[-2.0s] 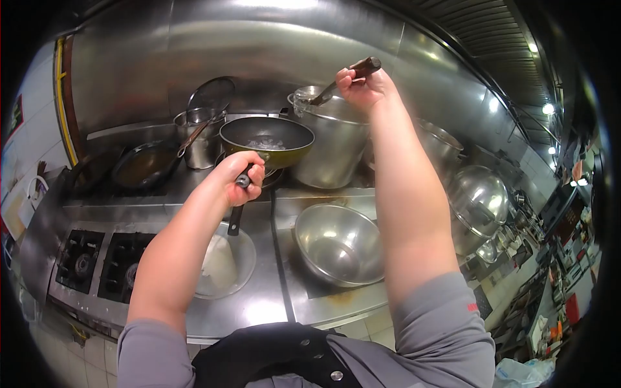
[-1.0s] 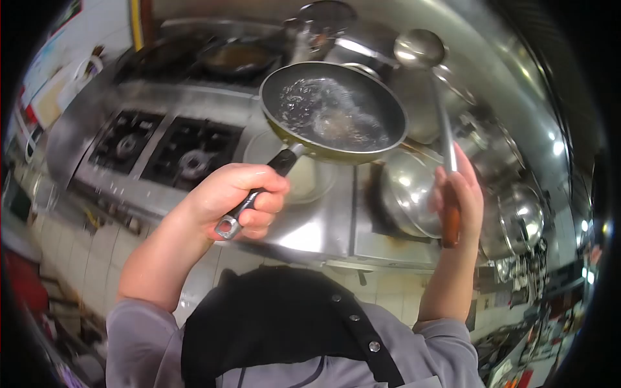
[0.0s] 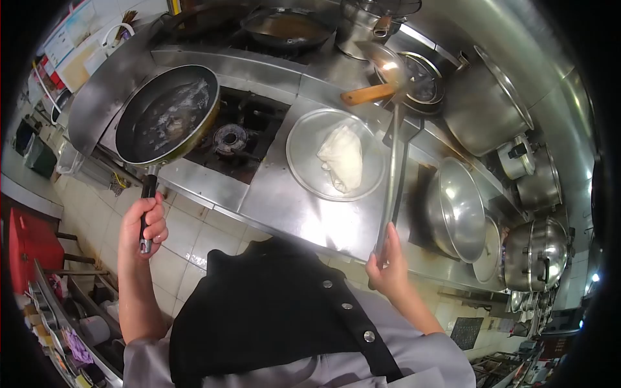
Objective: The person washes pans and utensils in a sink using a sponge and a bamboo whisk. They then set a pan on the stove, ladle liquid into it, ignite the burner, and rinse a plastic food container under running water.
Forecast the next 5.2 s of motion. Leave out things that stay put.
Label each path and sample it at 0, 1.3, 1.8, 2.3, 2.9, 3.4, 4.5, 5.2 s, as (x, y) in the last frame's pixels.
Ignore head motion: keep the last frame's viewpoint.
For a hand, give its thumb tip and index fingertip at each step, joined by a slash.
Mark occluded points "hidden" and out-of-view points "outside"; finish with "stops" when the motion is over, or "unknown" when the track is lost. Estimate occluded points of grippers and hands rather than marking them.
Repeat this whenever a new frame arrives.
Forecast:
green frying pan with black handle: (168, 115) (147, 95) stops
long steel ladle: (399, 126) (323, 147) hidden hidden hidden hidden hidden hidden
left hand: (150, 199)/(156, 197) (114, 139)/(116, 140) (92, 164)/(100, 169) unknown
right hand: (374, 256)/(389, 223) (279, 199)/(284, 182) (197, 155)/(190, 145) (135, 184)/(129, 183) (84, 271)/(81, 268) (89, 261)/(88, 257) (84, 260)/(83, 259) (64, 210)/(65, 216)

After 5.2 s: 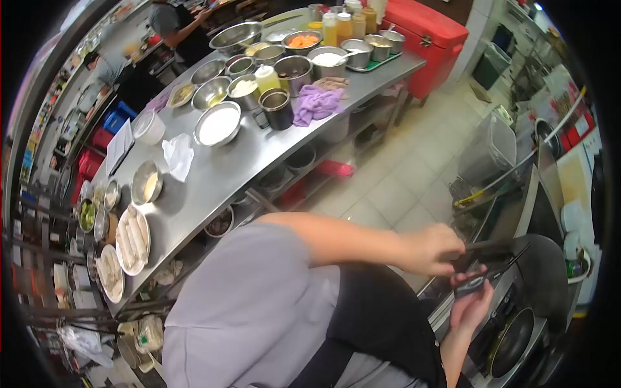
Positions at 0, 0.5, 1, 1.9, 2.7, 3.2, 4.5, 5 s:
black long-neck lighter: (477, 280) (457, 267) (444, 252) (466, 367) (482, 342) (481, 342) (470, 355) outside
left hand: (449, 270)/(460, 252) (192, 154)/(174, 151) (308, 144)/(308, 130) (473, 271)/(477, 261) (473, 284)/(472, 281) (478, 274)/(470, 285) (441, 223)/(430, 220) (447, 246)/(447, 235)
right hand: (488, 281)/(483, 266) (447, 268)/(448, 264) (437, 259)/(433, 259) (463, 369)/(457, 377) (486, 336)/(473, 351) (483, 338)/(476, 344) (471, 350)/(458, 363) outside

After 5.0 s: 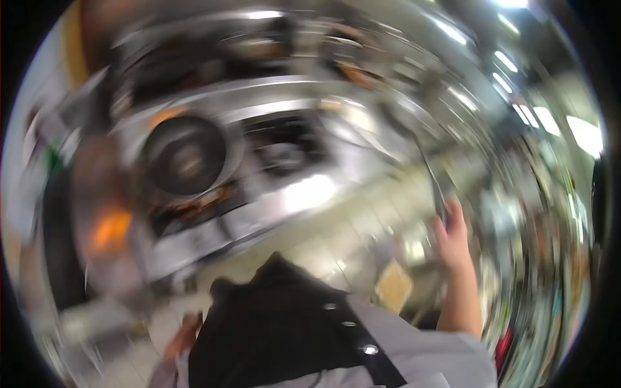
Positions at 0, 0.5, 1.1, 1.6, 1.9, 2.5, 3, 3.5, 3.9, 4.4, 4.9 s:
mesh skimmer with wooden handle: (310, 8) (310, 8) (310, 8) (310, 8) (310, 8) (310, 8) (307, 5) outside outside (177, 121) (181, 161)
left hand: (207, 303)/(200, 313) (344, 284)/(330, 285) (364, 311)/(352, 308) (297, 294)/(284, 292) (267, 295)/(256, 294) (229, 322)/(230, 333) (275, 328)/(281, 336) (275, 325)/(281, 333) (256, 326)/(266, 333) (256, 344)/(265, 351) (226, 303)/(232, 302)

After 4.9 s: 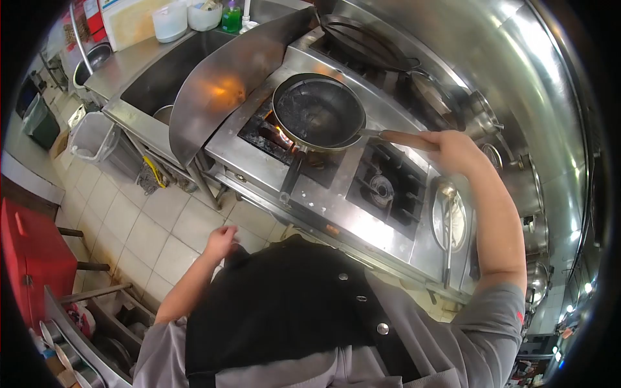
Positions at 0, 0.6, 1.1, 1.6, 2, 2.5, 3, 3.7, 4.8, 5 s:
mesh skimmer with wooden handle: (318, 113) (336, 76) (317, 114) (288, 3) outside outside (503, 74) hidden hidden hidden
left hand: (233, 227)/(236, 233) (292, 189)/(299, 196) (264, 205)/(273, 217) (226, 233)/(225, 242) (162, 245)/(165, 252) (164, 257)/(164, 267) (189, 259)/(186, 269) (223, 283)/(218, 284) (226, 385)/(224, 383) outside
right hand: (435, 155)/(424, 133) (454, 120)/(440, 98) (438, 157)/(427, 139) (454, 71)/(455, 54) outside outside (511, 131)/(507, 133) (519, 155)/(510, 148) (187, 319)/(167, 304) (188, 353)/(177, 349)

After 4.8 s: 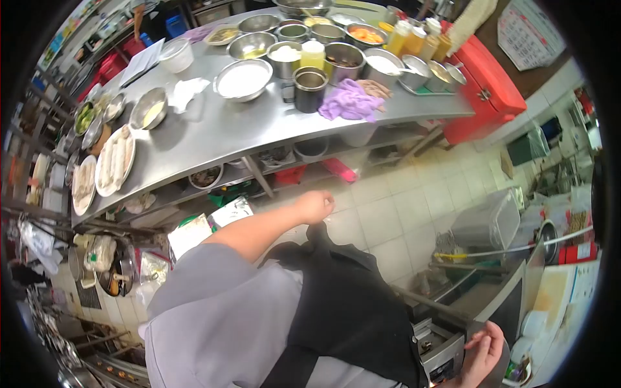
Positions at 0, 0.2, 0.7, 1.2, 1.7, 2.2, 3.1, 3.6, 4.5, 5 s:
translucent plastic food container: (177, 55) (177, 55) (177, 55) (177, 55) (187, 58) (181, 63) outside (534, 155) (543, 251) (523, 311)
white faucet handle: hidden hidden hidden hidden hidden hidden hidden (540, 329) (511, 368) (501, 376)
left hand: (331, 206)/(329, 201) (292, 177)/(291, 179) (190, 67)/(182, 68) (169, 59)/(173, 65) (163, 56)/(167, 59) (160, 64)/(165, 68) outside (519, 136)/(515, 136) (547, 237)/(543, 241) (534, 303)/(530, 306)
right hand: (486, 337)/(491, 324) (469, 306)/(470, 295) (450, 235)/(449, 229) (443, 189)/(443, 188) (458, 205)/(458, 209) (455, 202)/(455, 205) (465, 229)/(461, 230) (509, 243)/(505, 243) (509, 362)/(504, 374) (498, 373)/(496, 376)

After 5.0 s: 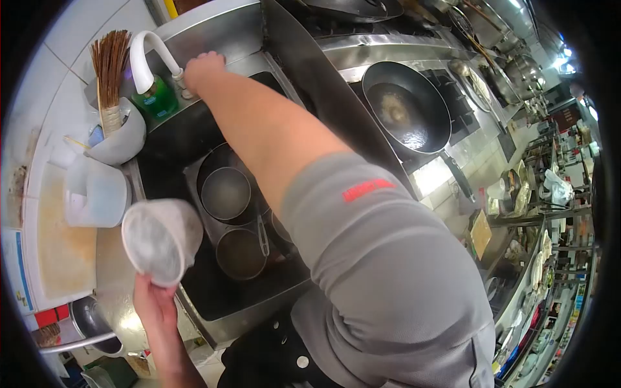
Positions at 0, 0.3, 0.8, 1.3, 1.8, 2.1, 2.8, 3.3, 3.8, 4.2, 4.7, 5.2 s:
translucent plastic food container: (161, 241) (195, 146) (214, 127) (207, 139) (188, 134) (190, 129) (197, 119) (195, 115) (201, 118) (199, 114) (203, 105) (186, 114)
left hand: (145, 270)/(147, 255) (175, 167)/(180, 162) (195, 137)/(200, 137) (189, 141)/(194, 143) (168, 144)/(172, 147) (163, 141)/(173, 142) (154, 107)/(163, 107) (147, 112)/(175, 115) (158, 116)/(182, 114) (155, 117)/(160, 119) (162, 121)/(168, 121) (151, 110)/(171, 109)
right hand: (194, 85)/(195, 77) (202, 77)/(202, 76) (200, 75)/(199, 71) (192, 128)/(185, 110) (177, 131)/(173, 121) (177, 110)/(184, 91) (212, 98)/(188, 106) (193, 88)/(191, 105) (219, 87)/(195, 104) (214, 86)/(186, 100) (225, 77)/(190, 90) (182, 99)/(191, 97)

